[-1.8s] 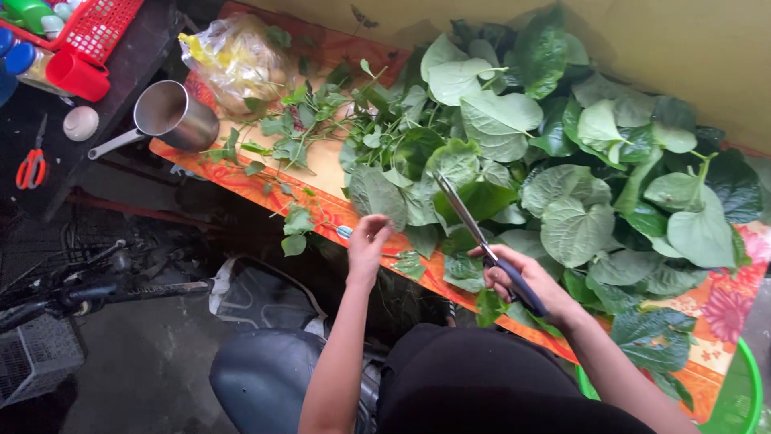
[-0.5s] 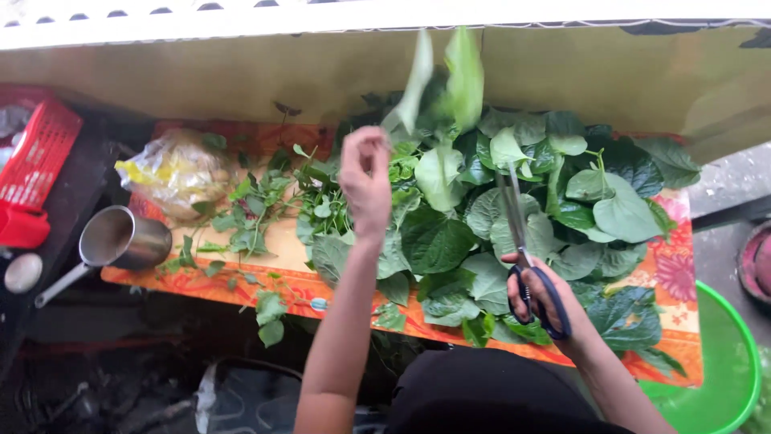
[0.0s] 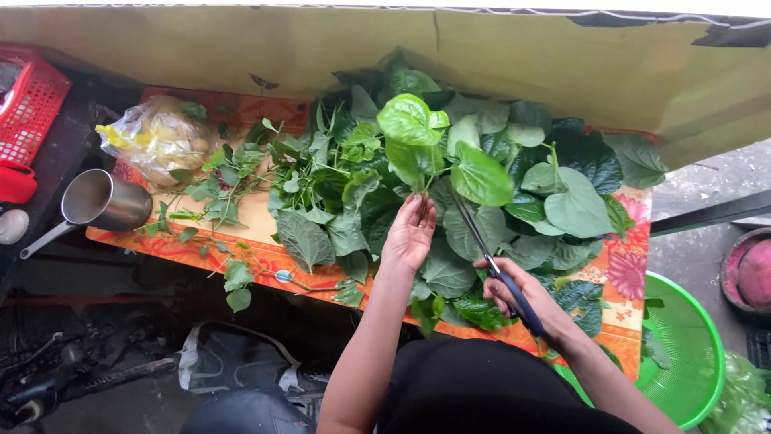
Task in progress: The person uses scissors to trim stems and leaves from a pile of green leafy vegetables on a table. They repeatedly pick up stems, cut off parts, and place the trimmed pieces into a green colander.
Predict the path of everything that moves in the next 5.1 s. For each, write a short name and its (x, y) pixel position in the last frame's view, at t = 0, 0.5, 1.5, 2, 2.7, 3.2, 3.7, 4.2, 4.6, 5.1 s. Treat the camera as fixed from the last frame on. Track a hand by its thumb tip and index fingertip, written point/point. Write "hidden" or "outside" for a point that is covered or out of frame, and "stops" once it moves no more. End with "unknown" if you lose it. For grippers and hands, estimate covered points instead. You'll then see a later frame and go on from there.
large scissors with dark blue handles: (492, 265) (506, 273) (512, 252) (516, 249) (455, 258) (452, 253) (480, 262) (487, 252) (506, 241) (514, 255)
short sprig with bright green leaves: (428, 157) (424, 156) (427, 161) (462, 183) hidden hidden hidden hidden hidden hidden
long-stemmed sprig with pale leaves: hidden hidden hidden hidden hidden hidden hidden (369, 109) (379, 148) (399, 153)
grey-green veined leaf: (305, 240) (305, 240) (305, 240) (305, 240) (305, 240) (393, 218) (419, 234) stops
left hand: (419, 200)/(414, 195) (427, 196)/(402, 189) (417, 193)/(403, 197) (439, 207)/(416, 205) (329, 289)/(295, 286) (393, 257)/(399, 224) (341, 152)/(335, 138) (347, 111)/(351, 107) (394, 216)/(394, 205) (427, 176)/(415, 177)
right hand: (488, 283)/(478, 265) (496, 300)/(495, 269) (498, 274)/(500, 245) (503, 262)/(504, 250) (453, 276)/(441, 261) (446, 270)/(440, 254) (465, 280)/(466, 257) (473, 272)/(472, 249) (493, 258)/(488, 236) (504, 274)/(498, 254)

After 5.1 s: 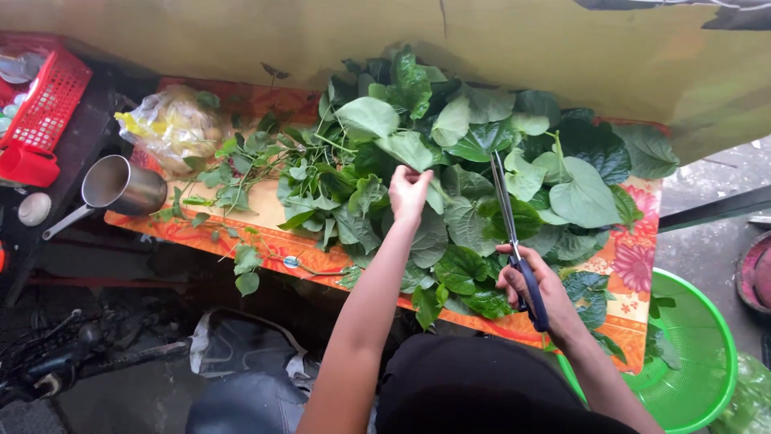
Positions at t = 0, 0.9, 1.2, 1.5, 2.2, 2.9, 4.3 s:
large scissors with dark blue handles: (514, 250) (528, 294) (536, 298) (541, 300) (542, 299) (525, 278) (442, 249)
long-stemmed sprig with pale leaves: (404, 147) (444, 187) (473, 176) (476, 187) (455, 178) (440, 197) hidden
left hand: (431, 172)/(419, 172) (466, 229)/(451, 220) (476, 239)/(451, 223) (479, 245)/(454, 229) (451, 241)/(428, 229) (429, 256)/(406, 247) (337, 138)/(320, 138)
right hand: (503, 268)/(499, 249) (518, 324)/(519, 293) (532, 328)/(531, 301) (538, 323)/(529, 304) (537, 329)/(531, 298) (524, 299)/(511, 279) (439, 271)/(429, 253)

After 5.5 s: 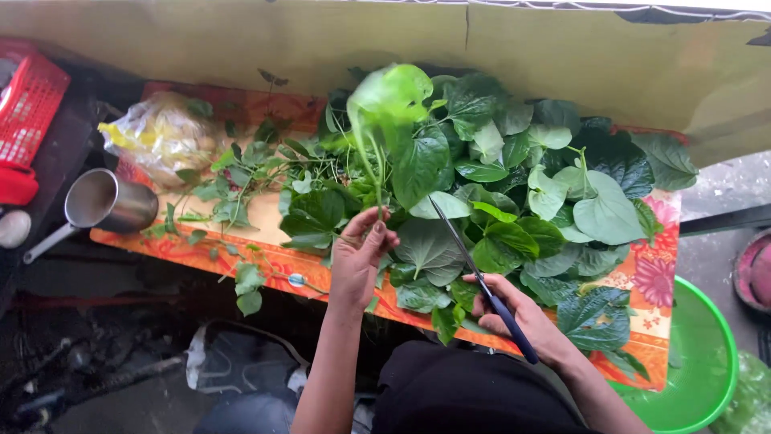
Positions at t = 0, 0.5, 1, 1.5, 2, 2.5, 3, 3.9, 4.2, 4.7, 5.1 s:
large scissors with dark blue handles: (479, 278) (512, 283) (538, 279) (506, 269) (468, 234) (496, 256) (465, 267) (497, 265) (494, 259) (627, 297) (551, 292)
branched sprig with large leaves: (385, 139) (432, 170) (468, 192) (350, 307) hidden hidden hidden hidden hidden hidden hidden
sprig with a torn light green leaf: hidden (407, 118) (407, 118) (407, 118) (407, 118) (432, 138) (448, 93) (470, 124) (462, 133) (515, 170) (531, 189)
left hand: (382, 228)/(383, 211) (438, 269)/(442, 260) (441, 281)/(440, 276) (364, 336)/(354, 332) (366, 179)/(374, 150) (413, 182)/(423, 175) (422, 142)/(423, 123) (449, 184)/(447, 176) (436, 194)/(431, 186) (441, 226)/(447, 221) (454, 227)/(461, 226)
right hand: (478, 318)/(465, 280) (508, 311)/(494, 279) (524, 307)/(524, 274) (507, 287)/(485, 269) (460, 253)/(449, 234) (486, 275)/(477, 253) (448, 298)/(451, 260) (493, 282)/(482, 264) (489, 274)/(482, 268) (587, 287)/(614, 271) (528, 312)/(539, 289)

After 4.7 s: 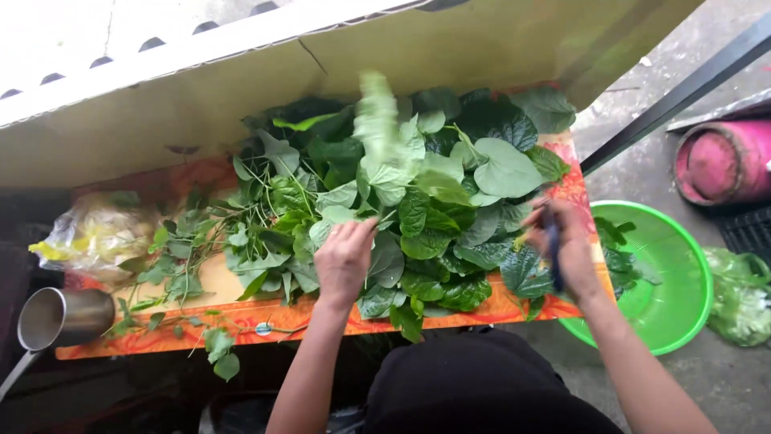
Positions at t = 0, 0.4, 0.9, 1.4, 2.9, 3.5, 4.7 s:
large scissors with dark blue handles: (552, 235) (487, 254) (543, 288) (572, 291) (382, 302) (487, 325) (429, 254)
sprig with a torn light green leaf: (385, 163) (417, 173) (405, 209) (493, 345) hidden hidden hidden
single broad green leaf: hidden hidden hidden hidden (285, 167) (434, 273) hidden
left hand: (375, 230)/(378, 224) (392, 227)/(397, 223) (372, 242)/(375, 228) (428, 352)/(430, 343) (271, 157)/(277, 163) (401, 314)/(408, 294) (323, 172)/(323, 172)
right hand: (516, 239)/(533, 216) (472, 280)/(479, 255) (541, 291)/(528, 275) (561, 286)/(555, 278) (365, 324)/(366, 299) (479, 323)/(473, 322) (417, 278)/(416, 256)

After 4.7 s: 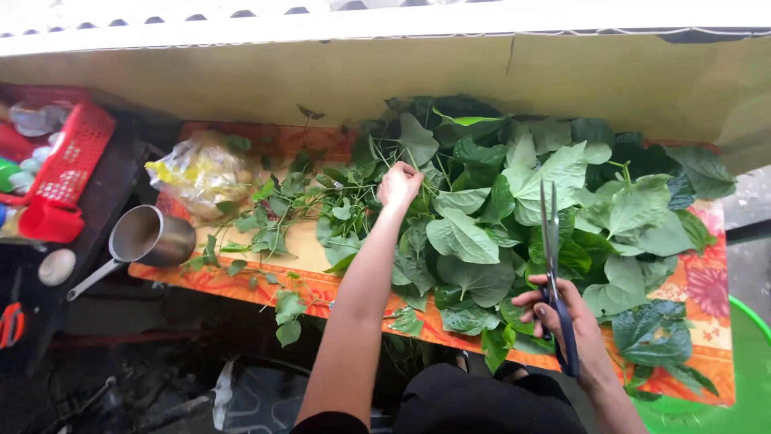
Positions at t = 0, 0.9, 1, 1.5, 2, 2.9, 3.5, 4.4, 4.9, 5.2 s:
large scissors with dark blue handles: (552, 283) (509, 277) (518, 274) (522, 259) (474, 275) (453, 274) (515, 266) (481, 275) (480, 249) (479, 251)
forked leafy stem: hidden (462, 155) (467, 163) (360, 303) hidden hidden hidden hidden hidden hidden
vine stem with round pale leaves: hidden hidden hidden hidden hidden (392, 148) (463, 181) (409, 173) (406, 211) (296, 293)
left hand: (419, 176)/(417, 175) (426, 154)/(400, 138) (443, 166)/(417, 150) (356, 294)/(342, 287) (370, 220)/(356, 211) (375, 157)/(376, 148) (450, 191)/(455, 186) (397, 191)/(394, 184) (381, 227)/(379, 219) (318, 300)/(313, 294)
right hand: (537, 306)/(532, 282) (539, 290)/(490, 291) (545, 276)/(494, 282) (538, 262)/(497, 262) (482, 291)/(458, 282) (449, 299)/(435, 275) (527, 281)/(493, 267) (487, 289)/(469, 288) (477, 255)/(468, 258) (494, 256)/(462, 257)

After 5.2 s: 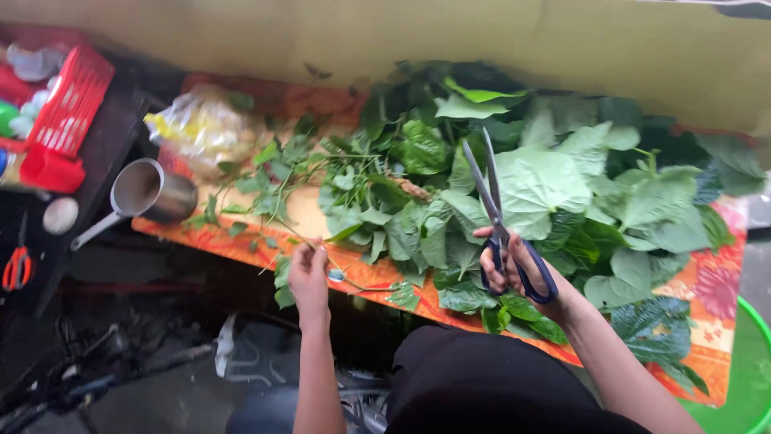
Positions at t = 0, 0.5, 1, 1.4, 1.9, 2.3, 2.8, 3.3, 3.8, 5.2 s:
large scissors with dark blue handles: (499, 227) (463, 225) (466, 228) (404, 250) (420, 222) (416, 216) (373, 242) (421, 232) (447, 236) (452, 258)
thin stem with small leaves: hidden (378, 159) (376, 189) (283, 267) hidden hidden hidden hidden hidden hidden
bunch of stem and leaf scraps: (275, 178) (275, 178) (275, 178) (275, 178) (268, 158) (256, 175) (256, 296) hidden hidden hidden
branched vine with many leaves: hidden hidden hidden hidden hidden hidden hidden (369, 196) (341, 180) (396, 103)
left hand: (323, 249)/(318, 242) (381, 153)/(365, 149) (376, 194)/(369, 190) (322, 273)/(314, 271) (313, 200)/(289, 162) (279, 202)/(271, 190) (298, 315)/(274, 319) (378, 188)/(369, 172) (355, 156)/(351, 151) (347, 105)/(336, 110)
right hand: (514, 235)/(478, 231) (470, 235)/(445, 231) (469, 241)/(449, 235) (403, 263)/(393, 260) (419, 239)/(405, 234) (415, 230)/(404, 228) (371, 253)/(367, 253) (416, 243)/(408, 239) (439, 255)/(431, 241) (460, 270)/(433, 273)

